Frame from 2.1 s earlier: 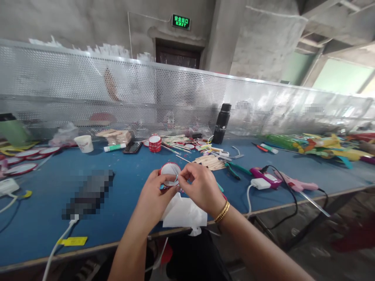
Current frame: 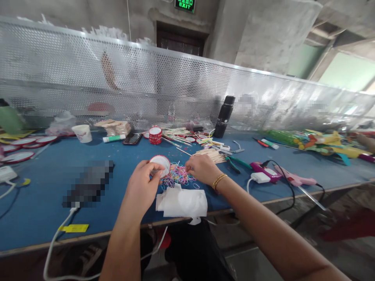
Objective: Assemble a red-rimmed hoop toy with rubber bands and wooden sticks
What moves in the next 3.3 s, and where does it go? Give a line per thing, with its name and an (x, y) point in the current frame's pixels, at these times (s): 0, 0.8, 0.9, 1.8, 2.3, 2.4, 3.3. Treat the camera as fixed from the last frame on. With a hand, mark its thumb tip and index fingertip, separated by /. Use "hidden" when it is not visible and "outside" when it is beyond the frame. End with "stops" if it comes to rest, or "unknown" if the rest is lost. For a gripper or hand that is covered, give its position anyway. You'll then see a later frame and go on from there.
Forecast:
red-rimmed white hoop: (159, 166) (166, 167) (167, 166) (165, 166) (166, 165) (166, 165) (149, 165)
small colored rubber band: hidden (178, 165) (178, 167) (173, 170) (171, 170) (172, 171) hidden
left hand: (160, 170)/(164, 170) (169, 172)/(171, 170) (171, 172)/(173, 169) (168, 171)/(169, 172) (171, 171)/(171, 170) (170, 171)/(171, 171) (147, 170)/(150, 168)
right hand: (189, 170)/(188, 172) (186, 170)/(183, 171) (184, 172)/(180, 173) (173, 171)/(175, 170) (174, 170)/(175, 173) (173, 171)/(175, 174) (185, 164)/(184, 165)

